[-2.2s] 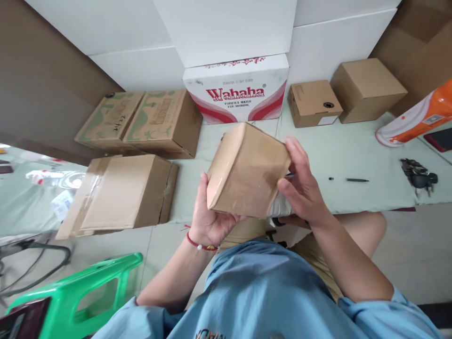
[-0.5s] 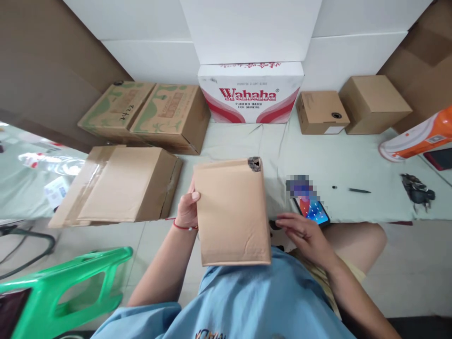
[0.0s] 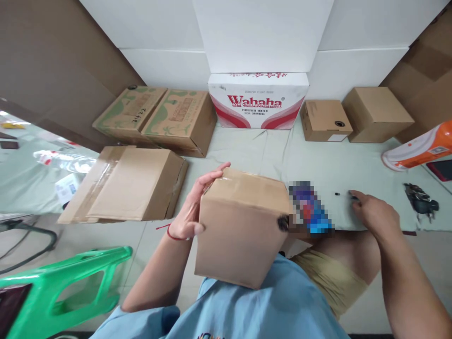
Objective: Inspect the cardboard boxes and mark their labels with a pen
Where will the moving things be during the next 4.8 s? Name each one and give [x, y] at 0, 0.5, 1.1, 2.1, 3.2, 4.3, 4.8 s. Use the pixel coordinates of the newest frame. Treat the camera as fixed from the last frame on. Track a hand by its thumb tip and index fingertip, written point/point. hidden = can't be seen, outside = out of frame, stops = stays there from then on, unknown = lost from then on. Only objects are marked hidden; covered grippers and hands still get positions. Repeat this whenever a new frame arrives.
plain cardboard box with black corner mark: [240, 226] [250, 220] stops
black and clear pen: [351, 196] [379, 192] [289, 186] [279, 191] [283, 177] stops
left hand: [206, 225]/[218, 175] [228, 194]/[224, 176] [272, 224]/[272, 197] stops
right hand: [353, 199]/[348, 196] [364, 190]/[376, 194] [275, 178]/[275, 177] [271, 184]/[270, 185] [272, 178]/[273, 177] [279, 177]/[278, 178] [278, 177]/[277, 178]

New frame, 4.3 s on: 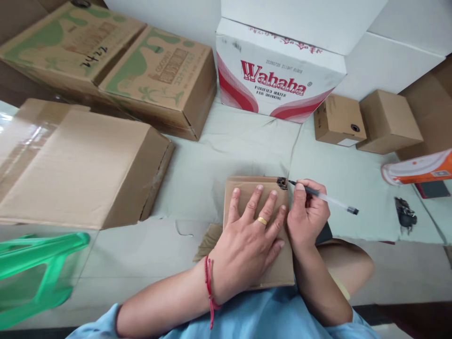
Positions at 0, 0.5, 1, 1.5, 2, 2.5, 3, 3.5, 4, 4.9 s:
plain cardboard box with black corner mark: [258, 231] [259, 231] [259, 230] [260, 210] [256, 207] [262, 195] [260, 194] [260, 191] [263, 200] [234, 207]
black and clear pen: [323, 197] [320, 195] [337, 206] [359, 205] [364, 207] stops
black smartphone: [322, 228] [322, 228] [322, 228] [322, 228] [322, 215] [338, 216] [360, 195] [346, 197] [306, 201] [303, 204]
left hand: [285, 240]/[286, 208] [285, 240]/[285, 208] [284, 239]/[284, 208] [285, 221]/[288, 194] [275, 265]/[287, 232] [283, 242]/[292, 217] [283, 235]/[286, 226] [282, 238]/[291, 221] [275, 264]/[265, 230] [248, 225]/[218, 180]
right hand: [300, 185]/[296, 185] [298, 185]/[295, 185] [317, 186]/[313, 181] [349, 203]/[355, 215] [298, 219]/[316, 208] [308, 214]/[326, 209] [289, 197]/[325, 184] [295, 199]/[332, 185] [293, 204]/[310, 199] [266, 252]/[259, 221]

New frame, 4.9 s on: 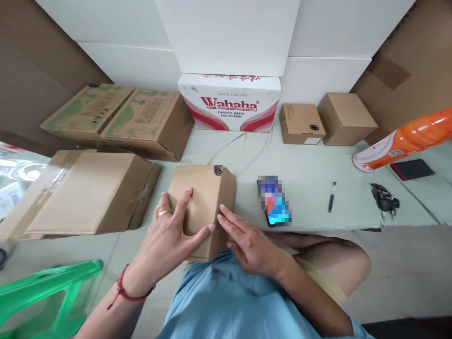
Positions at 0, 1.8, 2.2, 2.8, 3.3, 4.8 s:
plain cardboard box with black corner mark: [201, 209] [344, 167] [356, 167] [351, 166] stops
taped cardboard box with black scribble: [97, 192] [97, 192] [97, 192] [145, 195] [176, 196] [239, 183]
black and clear pen: [332, 196] [367, 240] [388, 253] [311, 201] [323, 199] [319, 204]
left hand: [211, 222]/[187, 189] [357, 187]/[334, 159] [357, 180]/[331, 164] unknown
right hand: [228, 245]/[214, 215] [365, 233]/[366, 238] [376, 246]/[382, 257] [307, 201]/[316, 211] [325, 205]/[327, 209] [254, 214]/[250, 209]

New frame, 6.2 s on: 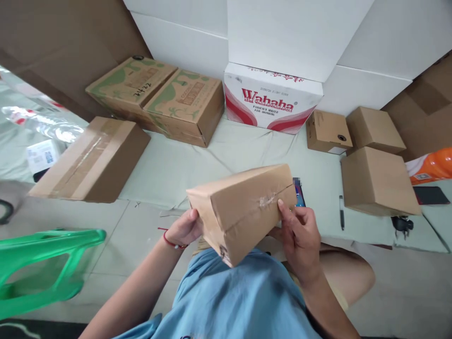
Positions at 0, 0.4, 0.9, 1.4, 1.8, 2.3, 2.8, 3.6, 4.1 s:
taped cardboard box with black scribble: [242, 211] [256, 205] [265, 206] [270, 194] [276, 197] [242, 185] [244, 194] [253, 182] [262, 177]
black and clear pen: [342, 212] [342, 212] [342, 212] [342, 212] [342, 212] [342, 212] [342, 212] [342, 212] [372, 213]
left hand: [198, 210]/[219, 205] [216, 237]/[233, 194] [228, 229]/[238, 191] [224, 228]/[225, 209] [253, 247]/[250, 218] [218, 191]/[210, 187] [208, 176]/[213, 185] [248, 221]/[249, 178] [263, 205]/[275, 185]
right hand: [284, 220]/[278, 203] [276, 219]/[271, 202] [276, 225]/[280, 201] [272, 240]/[280, 214] [280, 229]/[285, 214] [266, 235]/[271, 197] [284, 217]/[278, 190] [345, 219]/[357, 222] [352, 214]/[353, 218]

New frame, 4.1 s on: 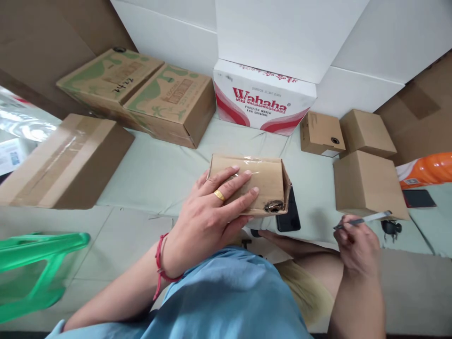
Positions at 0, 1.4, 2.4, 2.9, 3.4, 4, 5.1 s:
black and clear pen: [362, 220] [339, 207] [306, 187] [295, 180] [331, 173] [325, 204] [335, 211]
black smartphone: [289, 211] [289, 211] [289, 211] [289, 211] [289, 211] [289, 211] [283, 219]
right hand: [343, 221]/[344, 224] [295, 205]/[291, 207] [279, 196]/[282, 209] [274, 198]/[283, 210] [300, 183]/[302, 194] [321, 209]/[323, 213] [278, 212]/[295, 208]

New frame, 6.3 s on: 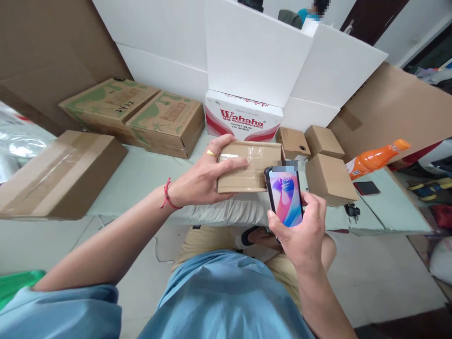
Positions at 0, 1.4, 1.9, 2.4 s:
taped cardboard box with black scribble: [249, 168] [249, 166] [244, 164] [233, 155]
black smartphone: [285, 199] [289, 204] [262, 208] [258, 209]
left hand: [234, 190]/[249, 165] [241, 187]/[256, 188] [238, 188]/[251, 161] [212, 171]/[209, 152]
right hand: [270, 210]/[297, 194] [270, 208]/[296, 201] [256, 215]/[270, 211] [248, 189]/[260, 169]

